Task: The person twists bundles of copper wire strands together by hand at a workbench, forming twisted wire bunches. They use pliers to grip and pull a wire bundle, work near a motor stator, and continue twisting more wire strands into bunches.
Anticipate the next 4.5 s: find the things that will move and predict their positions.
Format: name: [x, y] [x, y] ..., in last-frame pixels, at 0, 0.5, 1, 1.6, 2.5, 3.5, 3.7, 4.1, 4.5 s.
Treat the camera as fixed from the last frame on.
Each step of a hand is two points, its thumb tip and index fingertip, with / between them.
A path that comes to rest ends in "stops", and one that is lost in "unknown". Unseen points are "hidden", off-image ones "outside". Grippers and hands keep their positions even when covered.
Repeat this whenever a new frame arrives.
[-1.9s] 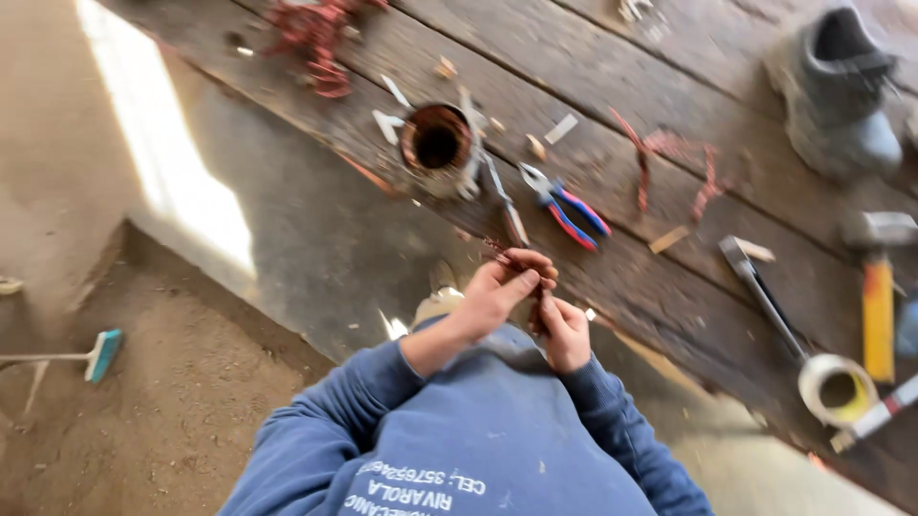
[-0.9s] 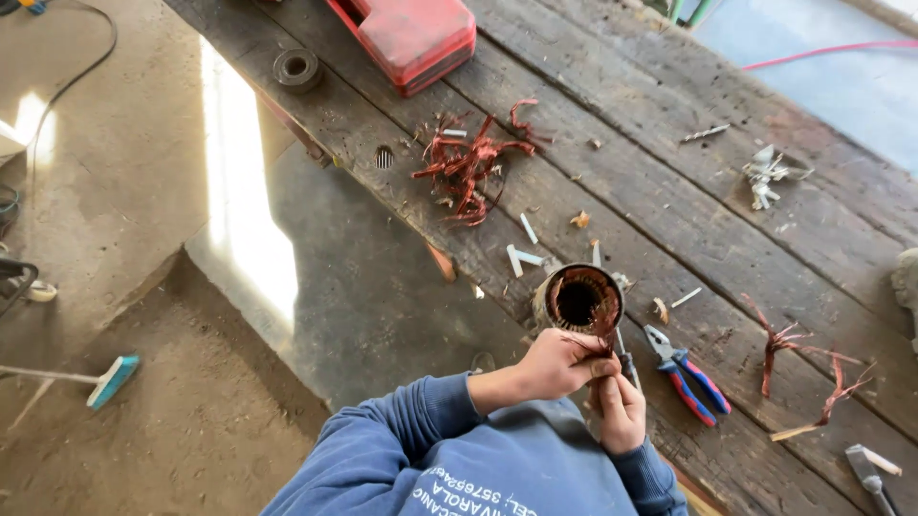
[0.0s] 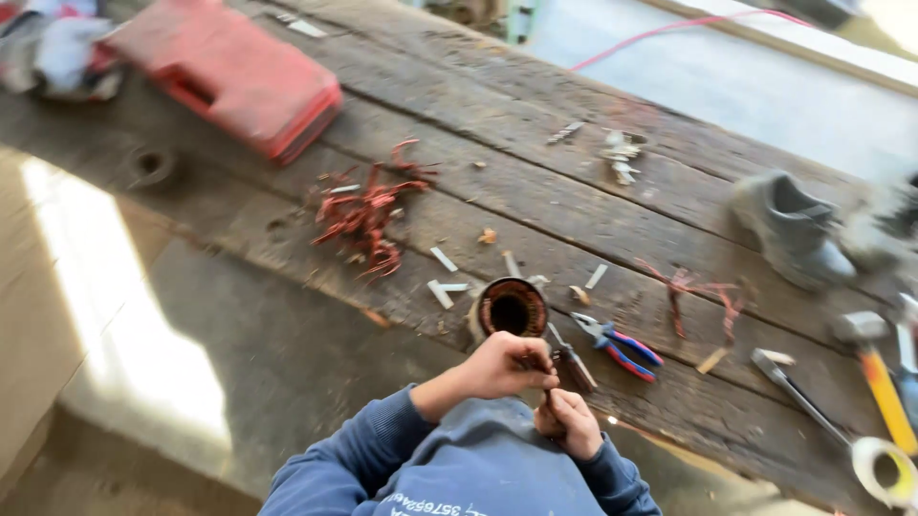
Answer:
bundle of copper wire strands: [542, 376] [597, 425] hidden hidden hidden [666, 424] [670, 456] [815, 451] [867, 459]
left hand: [553, 383]/[550, 374] [628, 407]/[603, 419] [658, 413]/[669, 412] [645, 488]/[646, 488] [589, 461]/[587, 466] [693, 362]/[705, 414] [620, 274]/[650, 313] [840, 473]/[846, 463] [901, 471]/[897, 462]
right hand: [563, 398]/[560, 419] [598, 430]/[584, 439] outside outside outside [659, 468]/[638, 483] [689, 478]/[685, 504] [826, 489]/[816, 515] [883, 500]/[847, 508]

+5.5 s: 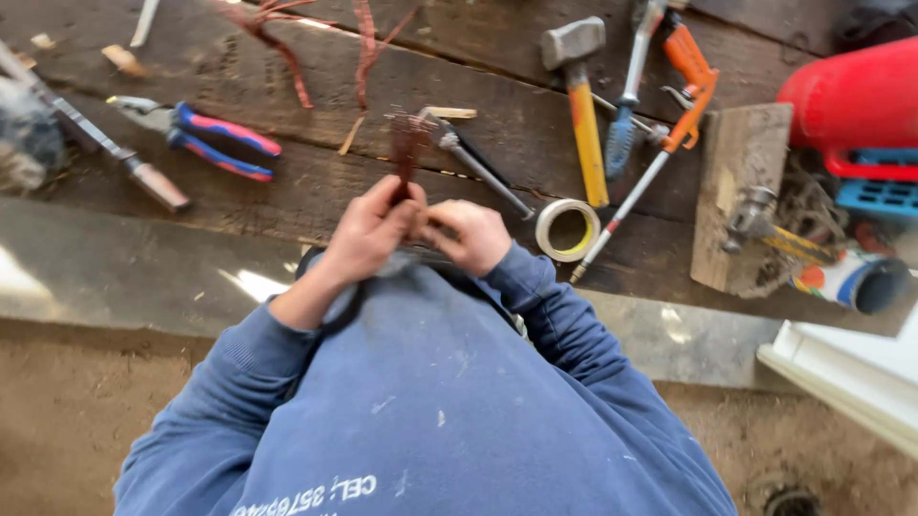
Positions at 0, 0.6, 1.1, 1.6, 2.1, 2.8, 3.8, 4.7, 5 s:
bundle of copper wire strands: [403, 179] [372, 217] [367, 239] [371, 238] [368, 239] [364, 231] [332, 237] stops
steel chisel: [478, 163] [471, 165] [460, 229] [387, 254] [392, 214] [392, 203] [416, 208] [324, 234] [323, 233]
left hand: [414, 206]/[417, 210] [373, 243]/[378, 251] [371, 261]/[376, 276] [377, 256]/[382, 270] [376, 254]/[380, 270] [367, 254]/[373, 270] [333, 260]/[330, 261] [321, 267]/[318, 273] [316, 271]/[317, 274]
right hand: [432, 232]/[436, 227] [475, 190]/[492, 180] [411, 227]/[414, 213] [350, 249]/[347, 240] [359, 225]/[355, 213] [373, 210]/[372, 198] [413, 212]/[425, 196] [319, 236]/[324, 220] [318, 238]/[322, 227]

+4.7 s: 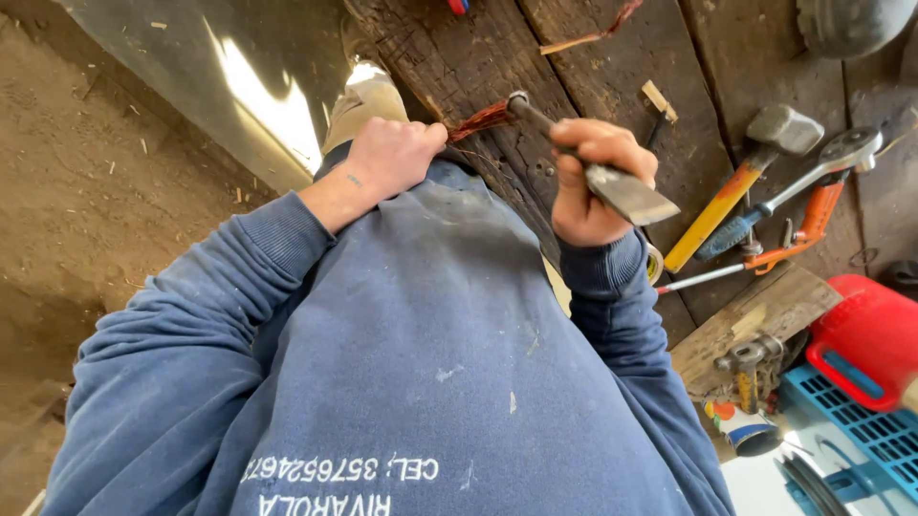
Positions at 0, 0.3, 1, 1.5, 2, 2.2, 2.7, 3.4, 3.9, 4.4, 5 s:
bundle of copper wire strands: [465, 129] [461, 125] [462, 120] [456, 107] [450, 114] [456, 105] [455, 110] [528, 96] [541, 91] [539, 92] [508, 87]
steel chisel: [581, 155] [563, 147] [538, 120] [484, 145] [533, 151] [563, 149] [573, 125] [647, 136] stops
left hand: [436, 142]/[426, 145] [426, 141]/[423, 145] [439, 138]/[432, 135] [431, 134]/[431, 129] [429, 128]/[423, 135] [427, 126]/[422, 131] [425, 130]/[419, 134] [476, 133]/[489, 146] [505, 138]/[483, 143] [477, 140]/[444, 142] [471, 114]/[438, 118]
right hand: [556, 146]/[581, 137] [535, 141]/[554, 135] [530, 122]/[553, 111] [470, 149]/[483, 143] [516, 129]/[543, 128] [543, 141]/[571, 142] [567, 112]/[585, 111] [519, 132]/[532, 96] [562, 56]/[533, 94] [591, 53]/[554, 41] [624, 21]/[558, 38]

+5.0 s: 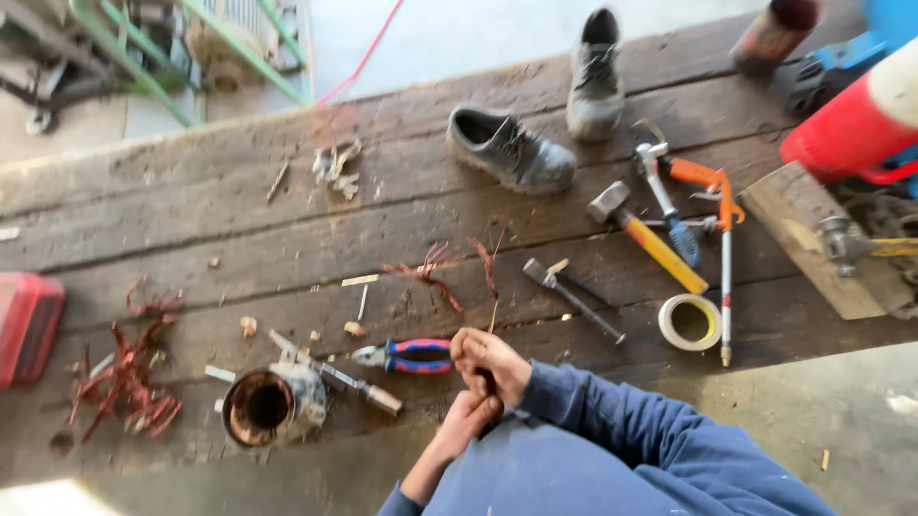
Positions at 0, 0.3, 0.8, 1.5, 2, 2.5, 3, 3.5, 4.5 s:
bundle of copper wire strands: [486, 381] [482, 383] [486, 371] [439, 401] outside outside outside outside outside
left hand: [498, 402]/[492, 421] [512, 397]/[519, 388] [488, 366]/[496, 358] [453, 406]/[451, 396] outside outside outside outside outside
right hand: [472, 334]/[468, 358] [448, 345]/[464, 371] [454, 349]/[452, 332] [453, 379]/[450, 378] [449, 513]/[449, 514] outside outside outside outside

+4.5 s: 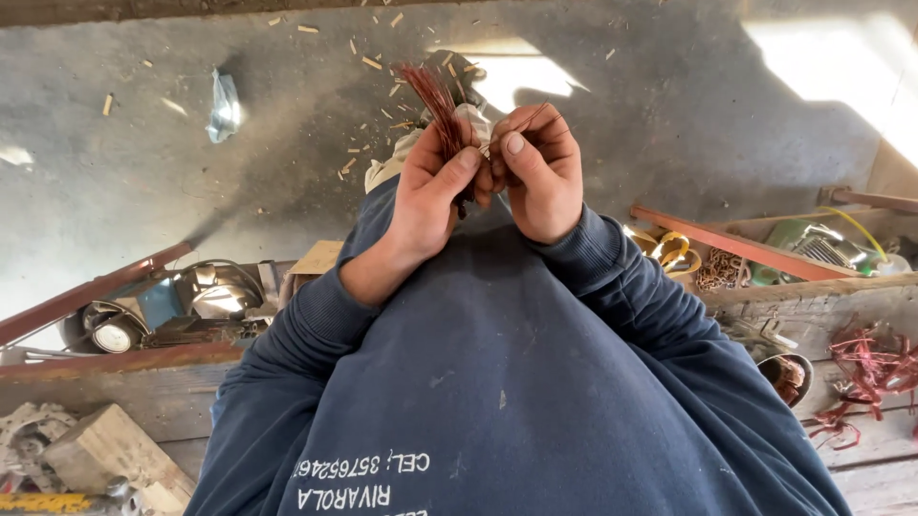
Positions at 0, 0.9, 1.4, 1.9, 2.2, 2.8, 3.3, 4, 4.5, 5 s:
bundle of copper wire strands: [448, 132] [490, 147] [476, 143] [474, 137] [475, 139] [481, 141] [477, 145] [467, 141] [465, 120] [463, 220]
left hand: [470, 154]/[473, 143] [515, 175]/[510, 156] [492, 161]/[505, 152] [493, 159]/[496, 146] [494, 159]/[499, 150] [500, 163]/[502, 159] [503, 171]/[500, 155] [503, 172]/[492, 162] [493, 154]/[482, 143] [464, 208]/[498, 206]
right hand: [512, 140]/[508, 138] [512, 153]/[512, 148] [519, 147]/[514, 151] [519, 145]/[519, 145] [521, 142]/[518, 134] [534, 130]/[522, 132] [538, 122]/[527, 141] [693, 93]/[649, 106] [527, 137]/[510, 126] [505, 196]/[498, 220]

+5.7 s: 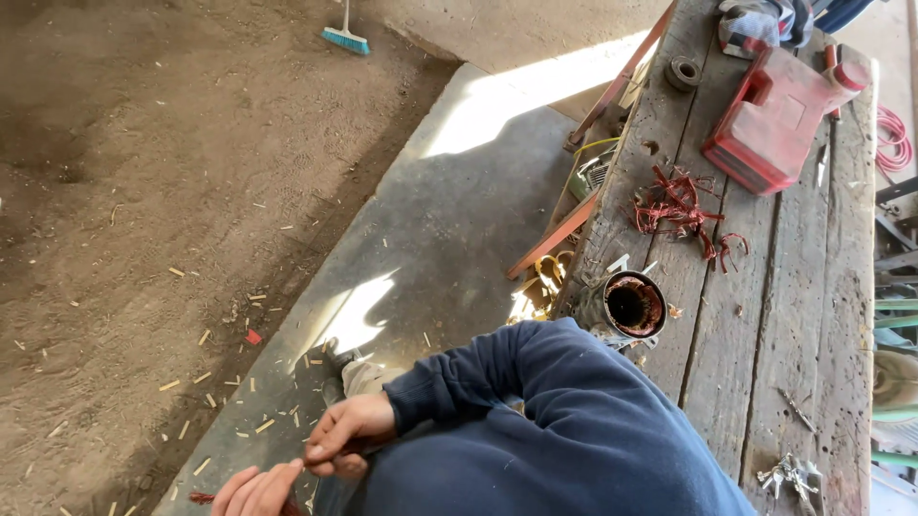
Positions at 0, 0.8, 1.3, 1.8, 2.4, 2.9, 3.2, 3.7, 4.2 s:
bundle of copper wire strands: [265, 502] [242, 496] [262, 504] [257, 499] [254, 503] [255, 505] [249, 459] [241, 455] [301, 439]
left hand: [284, 475]/[290, 460] [261, 477]/[261, 459] [275, 479]/[256, 469] [264, 472]/[258, 465] [258, 469]/[252, 464] [260, 467]/[256, 464] [279, 442]/[279, 430] [247, 457]/[255, 453] [318, 439]/[314, 429]
right hand: [313, 460]/[303, 456] [302, 451]/[287, 440] [309, 438]/[318, 432] [296, 432]/[294, 422] [292, 433]/[280, 418] [296, 434]/[292, 424] [293, 428]/[282, 422] [321, 437]/[337, 447] [307, 435]/[304, 426]

